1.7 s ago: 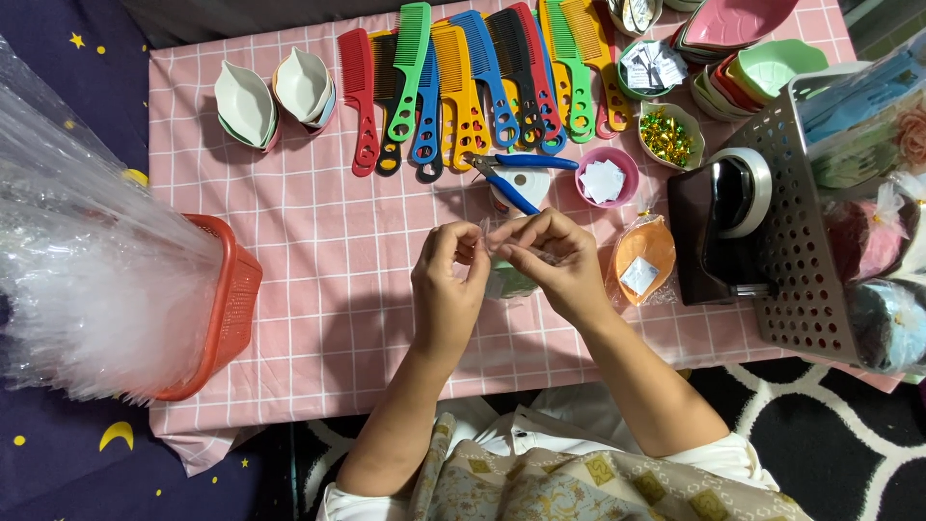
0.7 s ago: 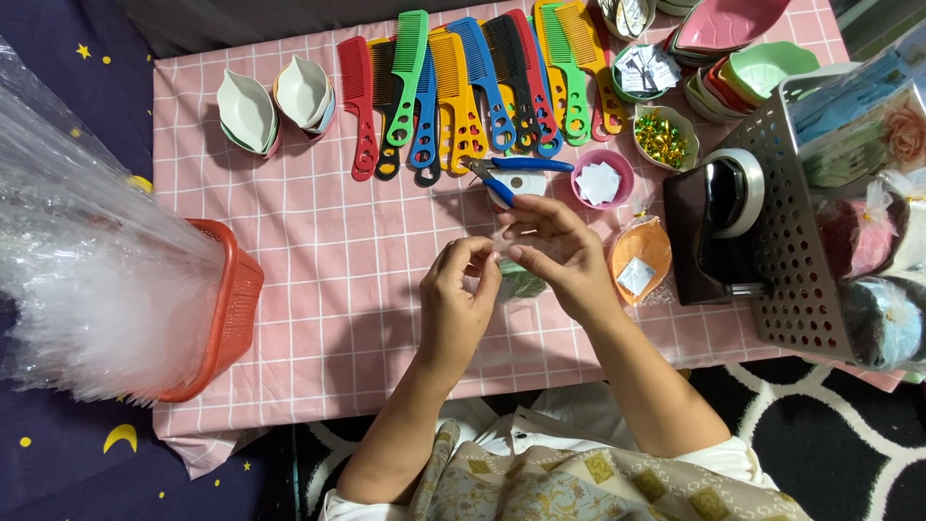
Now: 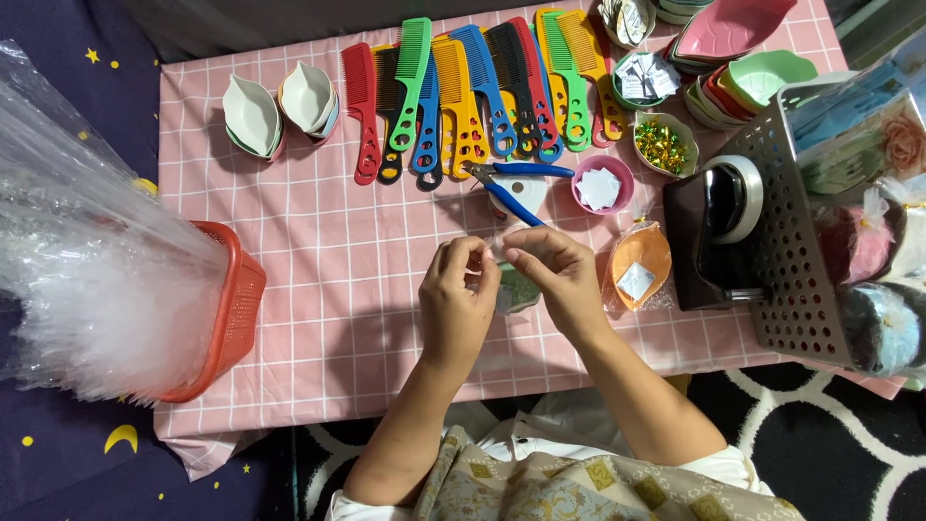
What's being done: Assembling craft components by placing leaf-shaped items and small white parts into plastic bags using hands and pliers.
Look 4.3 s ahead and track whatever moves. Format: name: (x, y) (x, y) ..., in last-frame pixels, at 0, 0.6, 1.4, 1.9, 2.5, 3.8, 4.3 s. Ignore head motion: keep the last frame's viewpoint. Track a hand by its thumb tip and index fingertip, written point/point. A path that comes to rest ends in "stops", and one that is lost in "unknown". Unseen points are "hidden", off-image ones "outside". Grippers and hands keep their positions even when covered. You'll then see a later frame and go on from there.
green leaf-shaped dish in clear plastic bag: (517, 287) (519, 294) (521, 291) (520, 297) (516, 297) (506, 276) (504, 270)
right hand: (501, 252)/(499, 236) (503, 252)/(498, 242) (510, 253)/(515, 224) (514, 251)/(509, 247) stops

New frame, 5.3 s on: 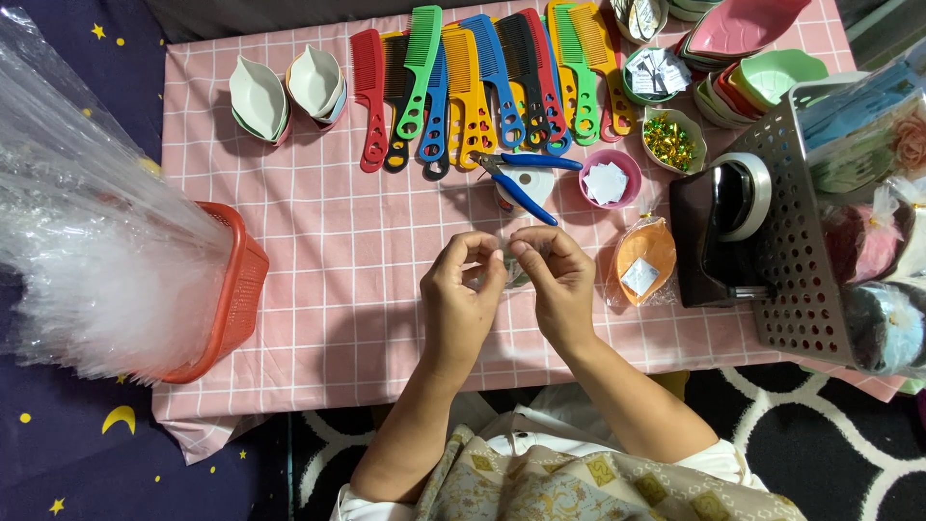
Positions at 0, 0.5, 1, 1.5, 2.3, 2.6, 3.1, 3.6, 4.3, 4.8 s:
green leaf-shaped dish in clear plastic bag: (511, 268) (512, 270) (518, 273) (521, 276) (522, 280) (529, 280) (531, 281) (521, 268) (521, 284) (522, 285)
left hand: (499, 251)/(495, 248) (482, 248)/(479, 243) (496, 245)/(501, 237) (500, 253)/(503, 236) (494, 242)/(496, 233) (501, 250)/(509, 232) (505, 251)/(508, 239) (492, 249)/(498, 240) (496, 246)/(501, 236) (504, 257)/(504, 244)
right hand: (514, 239)/(511, 233) (516, 250)/(524, 220) (510, 244)/(519, 240) (524, 247)/(534, 234) (506, 250)/(511, 243) (521, 247)/(528, 235) (519, 248)/(532, 212) (508, 247)/(521, 203) (509, 251)/(501, 243) (518, 250)/(508, 239)

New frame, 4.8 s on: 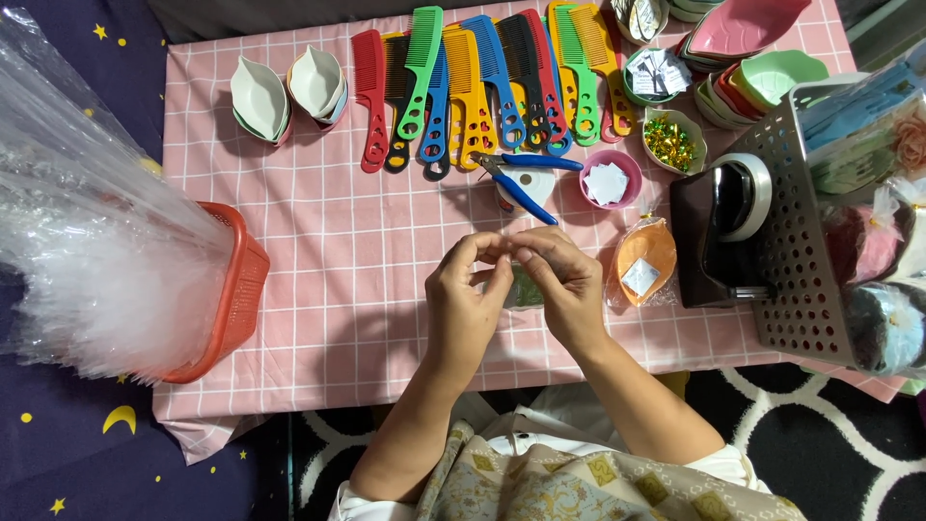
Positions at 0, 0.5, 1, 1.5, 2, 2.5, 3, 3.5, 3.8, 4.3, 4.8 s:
right hand: (518, 250)/(508, 239) (516, 252)/(513, 246) (523, 252)/(518, 248) (521, 256)/(522, 236) (524, 254)/(513, 252) (530, 257)/(514, 258) (524, 261)/(518, 256) (519, 262)/(513, 259) stops

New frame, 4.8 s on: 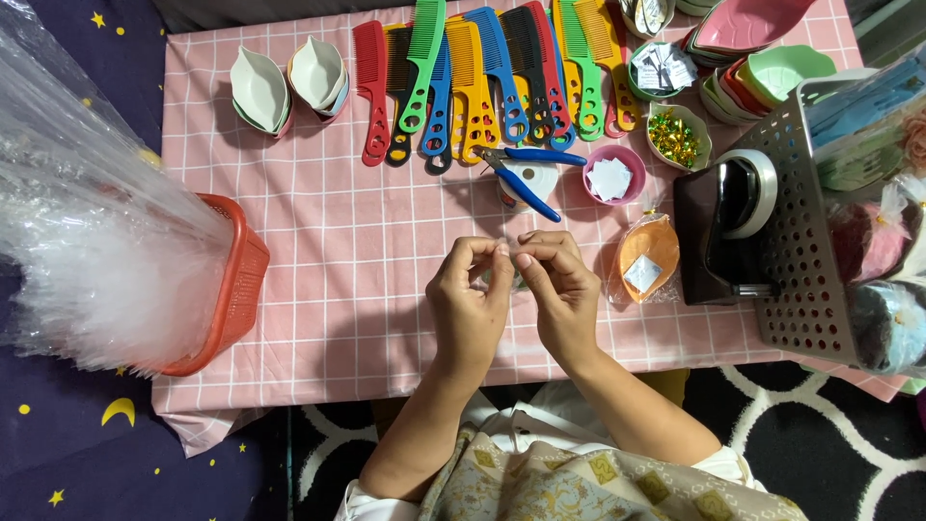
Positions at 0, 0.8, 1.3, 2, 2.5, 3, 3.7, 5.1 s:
green leaf-shaped dish in clear plastic bag: (517, 278) (516, 276) (526, 272) (491, 292) (484, 266) (492, 261) (483, 257) hidden
left hand: (501, 247)/(501, 253) (505, 248)/(513, 238) (493, 249)/(497, 243) (516, 269)/(528, 247) (459, 222)/(482, 212) (458, 210)/(478, 204) (453, 204)/(467, 203) (464, 190)/(464, 193)
right hand: (520, 256)/(512, 250) (517, 253)/(512, 248) (504, 263)/(508, 252) (512, 250)/(518, 244) (525, 237)/(508, 223) (482, 244)/(496, 264) (488, 241)/(492, 246) (513, 213)/(527, 136)

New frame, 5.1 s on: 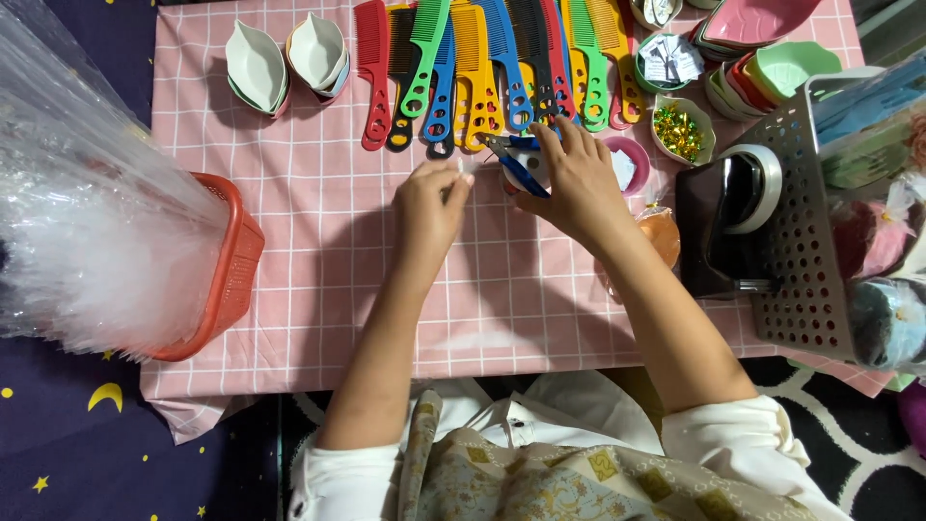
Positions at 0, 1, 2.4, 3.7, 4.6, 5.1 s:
green leaf-shaped dish in clear plastic bag: hidden (440, 240) (440, 229) (430, 235) (456, 239) (469, 231)
blue-handled pliers: (518, 156) (524, 232) (510, 205) (520, 236) (512, 156) (516, 157)
gold twist tie: hidden (484, 181) (482, 177) (464, 189) hidden hidden
left hand: (468, 179)/(467, 182) (469, 197)/(470, 202) (478, 181)/(477, 184) (462, 187)/(467, 185) (478, 176)/(491, 188) (485, 189)/(491, 199)
right hand: (517, 204)/(533, 126) (521, 237)/(513, 246) (509, 231)/(513, 228) (524, 262)/(517, 240) (501, 176)/(505, 156) (520, 195)/(522, 193)

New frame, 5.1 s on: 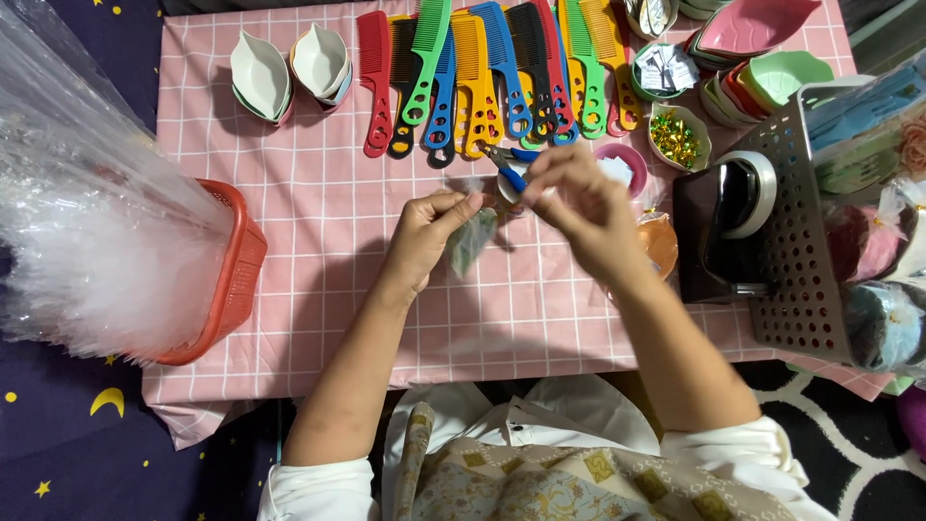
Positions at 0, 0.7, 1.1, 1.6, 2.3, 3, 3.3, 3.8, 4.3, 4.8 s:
green leaf-shaped dish in clear plastic bag: (470, 237) (501, 257) (503, 275) (530, 312) (535, 336) (518, 338) (513, 327) (508, 325) (506, 333) (503, 305)
left hand: (486, 196)/(491, 206) (500, 222)/(507, 207) (506, 234)/(509, 221) (514, 261)/(521, 251) (508, 287)/(522, 295) (513, 282)/(504, 278) (514, 274)/(513, 267) (513, 275)/(518, 256) (515, 283)/(511, 266) (516, 295)/(496, 278)
right hand: (521, 203)/(522, 200) (507, 215)/(507, 215) (521, 218)/(515, 220) (529, 237)/(523, 239) (526, 291)/(515, 276) (524, 288)/(515, 288) (528, 280)/(515, 279) (520, 275)/(510, 275) (520, 283)/(509, 283) (531, 298)/(523, 298)

